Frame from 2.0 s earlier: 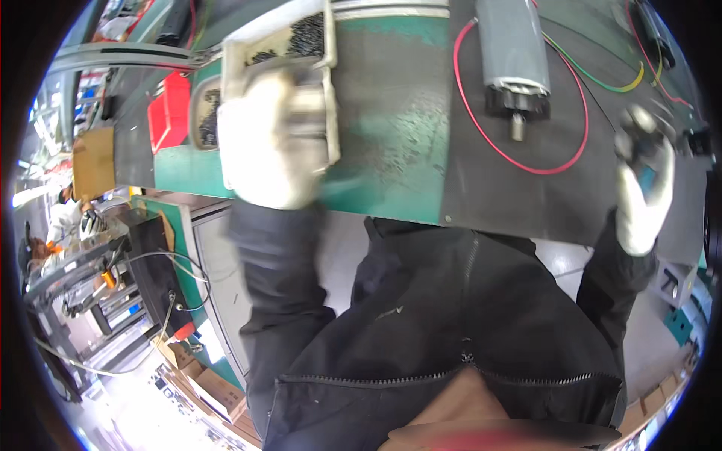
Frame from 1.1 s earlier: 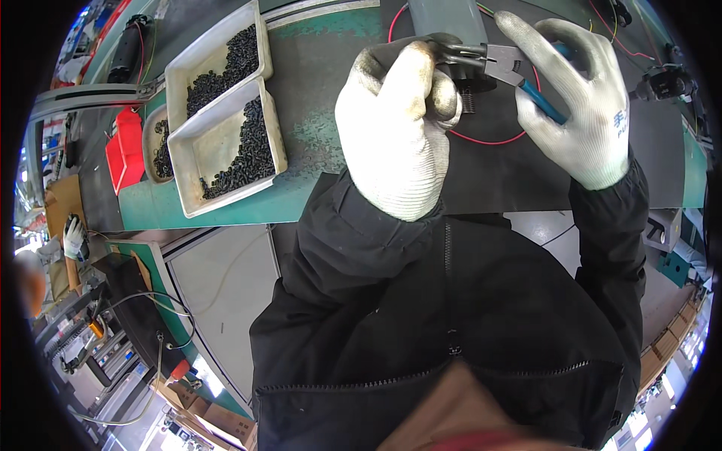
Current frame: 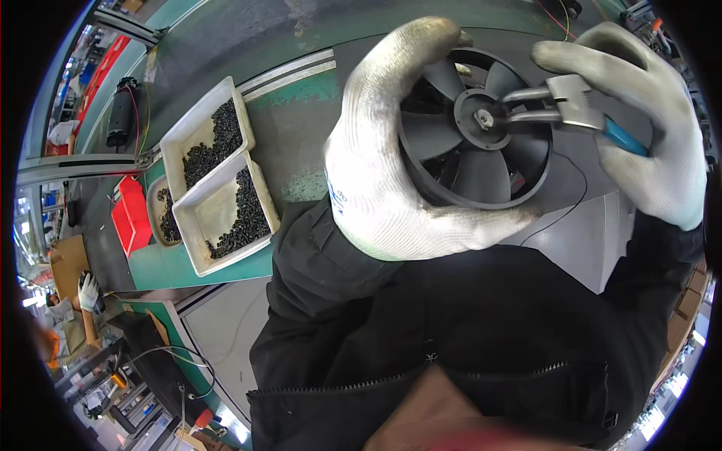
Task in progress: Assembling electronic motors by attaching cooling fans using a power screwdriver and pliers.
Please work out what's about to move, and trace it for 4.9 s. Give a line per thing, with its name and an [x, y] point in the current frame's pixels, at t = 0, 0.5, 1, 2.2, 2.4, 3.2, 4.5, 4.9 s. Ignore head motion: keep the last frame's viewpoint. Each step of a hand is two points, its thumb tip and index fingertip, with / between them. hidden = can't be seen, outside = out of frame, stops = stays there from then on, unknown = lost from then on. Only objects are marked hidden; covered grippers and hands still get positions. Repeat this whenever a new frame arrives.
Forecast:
blue-handled pliers: [575, 104] [572, 111] [548, 90] [549, 100] stops
grey cylindrical motor with fan: [474, 130] [477, 153] [440, 208] [455, 195] [502, 109] outside hidden hidden
grey cylindrical motor with fan: [122, 113] [122, 113] [122, 113] [122, 113] [122, 113] [122, 113] [154, 59] [277, 12]
left hand: [519, 205]/[438, 24] [503, 196]/[500, 112] [440, 262]/[437, 176] [488, 273]/[469, 195] [501, 148]/[480, 69] [274, 303]/[255, 270] [165, 252]/[151, 255] [143, 263]/[136, 259]
right hand: [613, 132]/[557, 53] [584, 110]/[539, 51] [550, 99]/[553, 75] [425, 211]/[429, 126] [433, 175]/[444, 115] outside [141, 47]/[166, 39] outside

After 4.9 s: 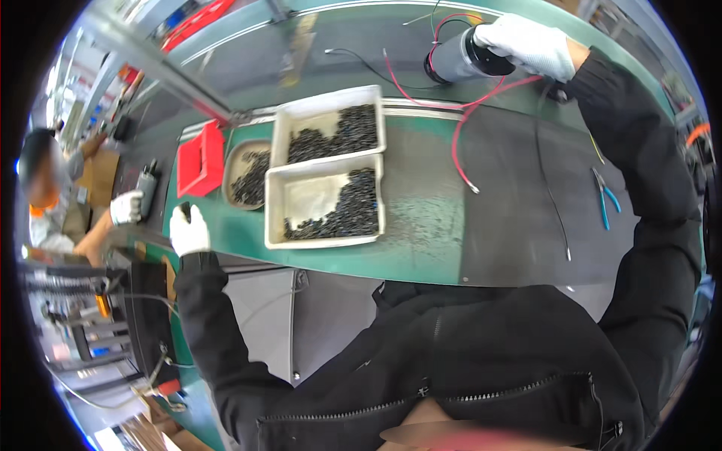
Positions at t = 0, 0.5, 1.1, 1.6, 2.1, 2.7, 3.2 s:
grey cylindrical motor with fan: [465, 55] [515, 73] [531, 138] [520, 158] stops
black power screwdriver: [662, 180] [662, 180] [662, 180] [662, 180] [672, 174] [619, 224] [595, 221]
small black screw: hidden hidden hidden hidden hidden [554, 216] [545, 240]
left hand: [198, 200]/[190, 193] [517, 132]/[485, 105] [501, 271]/[495, 259] [326, 120]/[321, 114] [326, 112]/[323, 107] [536, 207]/[554, 212] [539, 226]/[541, 233]
right hand: [484, 32]/[513, 49] [525, 57]/[540, 80] [530, 192]/[534, 207] [666, 202]/[678, 203] [658, 171]/[660, 153] [664, 228]/[659, 201] [649, 221]/[640, 198]

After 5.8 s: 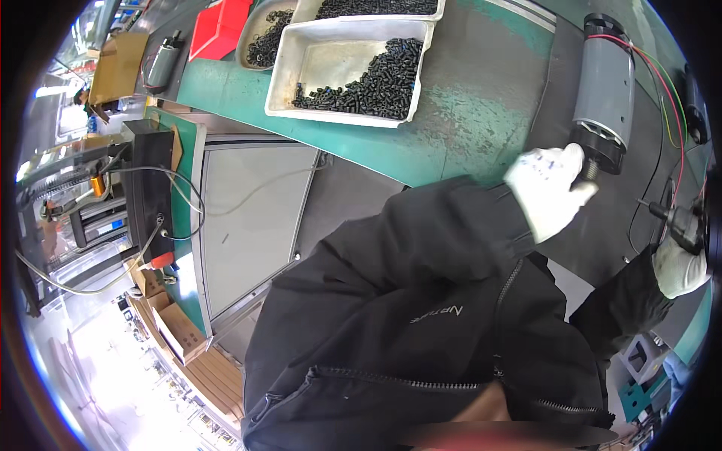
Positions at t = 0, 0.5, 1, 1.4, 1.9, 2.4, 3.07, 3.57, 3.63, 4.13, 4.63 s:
grey cylindrical motor with fan: [605, 96] [607, 100] [607, 100] [607, 100] [607, 100] [598, 124] [605, 114] [611, 98] stops
black power screwdriver: [685, 223] [678, 250] [676, 253] [693, 274] [678, 234] [672, 204] [687, 207] hidden hidden hidden hidden
left hand: [577, 178]/[566, 166] [370, 50]/[363, 46] [411, 68]/[406, 45] [589, 188]/[611, 192] [589, 180]/[591, 201] [598, 179]/[590, 184] [592, 181]/[578, 176] [544, 188]/[543, 163] [512, 195]/[511, 172] [258, 31]/[252, 30] [247, 30]/[249, 26]

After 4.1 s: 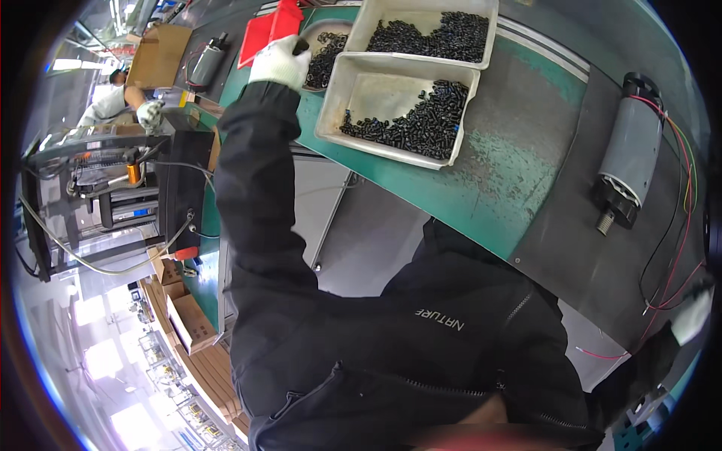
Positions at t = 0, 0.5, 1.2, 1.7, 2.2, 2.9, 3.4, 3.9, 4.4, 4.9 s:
blue-handled pliers: hidden hidden hidden hidden [662, 234] [668, 230] [680, 224] [692, 203] [676, 154] hidden
grey cylindrical motor with fan: [630, 149] [630, 149] [630, 149] [630, 149] [630, 149] [630, 149] [630, 149] [630, 149] [623, 143] [679, 272]
left hand: [308, 49]/[301, 47] [295, 45]/[297, 41] [299, 50]/[293, 32] [296, 36]/[293, 30] [615, 157]/[616, 151] [659, 173]/[656, 186] [667, 164]/[664, 166] [675, 130]/[661, 121] [657, 95]/[635, 70] unknown

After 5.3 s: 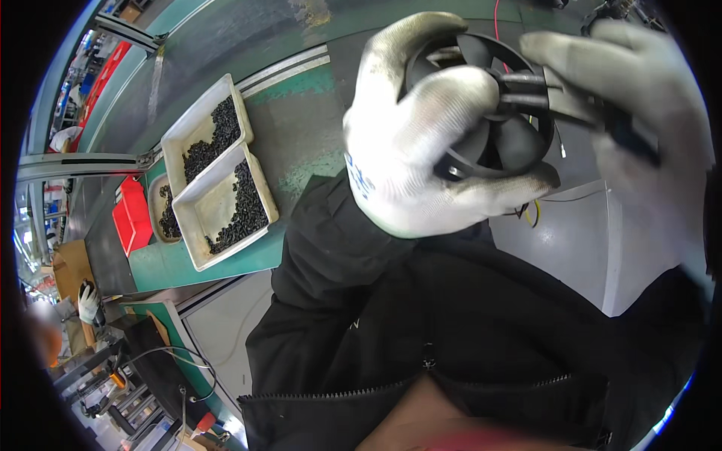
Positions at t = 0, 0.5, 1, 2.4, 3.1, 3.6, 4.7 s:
blue-handled pliers: [575, 104] [575, 64] [584, 107] stops
grey cylindrical motor with fan: [483, 110] [470, 133] [519, 46] outside stops
left hand: [515, 180]/[491, 69] [477, 213]/[467, 124] [525, 143]/[512, 37] [439, 109]/[432, 89] [441, 103]/[433, 90] [425, 96]/[393, 59] [381, 88]/[365, 68]
right hand: [609, 81]/[542, 25] [570, 71]/[570, 44] [471, 157]/[460, 116] [460, 99]/[460, 72] [465, 93]/[464, 72] [409, 60]/[391, 52] [393, 76]/[385, 72]

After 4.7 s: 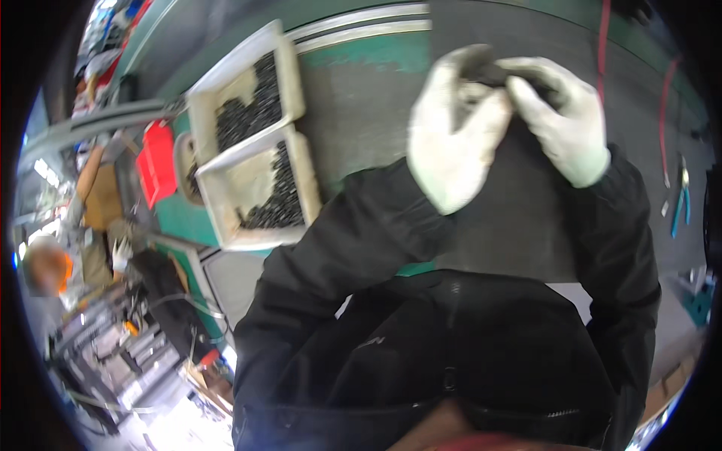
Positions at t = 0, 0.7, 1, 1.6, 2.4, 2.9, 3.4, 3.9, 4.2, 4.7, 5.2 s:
left hand: [500, 102]/[480, 55] [308, 222]/[296, 204] [305, 168]/[256, 130] [304, 131]/[293, 124] [582, 113]/[571, 17] [588, 173]/[603, 79] [592, 173]/[598, 79] [587, 170]/[586, 70] [587, 173]/[583, 71] [581, 158]/[577, 63] [585, 170]/[575, 65]
right hand: [516, 81]/[504, 67] [525, 74]/[510, 66] [519, 76]/[505, 69] [521, 84]/[507, 73] [610, 47]/[553, 16] [562, 93]/[519, 54] [555, 108]/[505, 71] [552, 97]/[503, 64] [547, 88]/[504, 66] [542, 80]/[504, 69] [541, 77]/[501, 68]

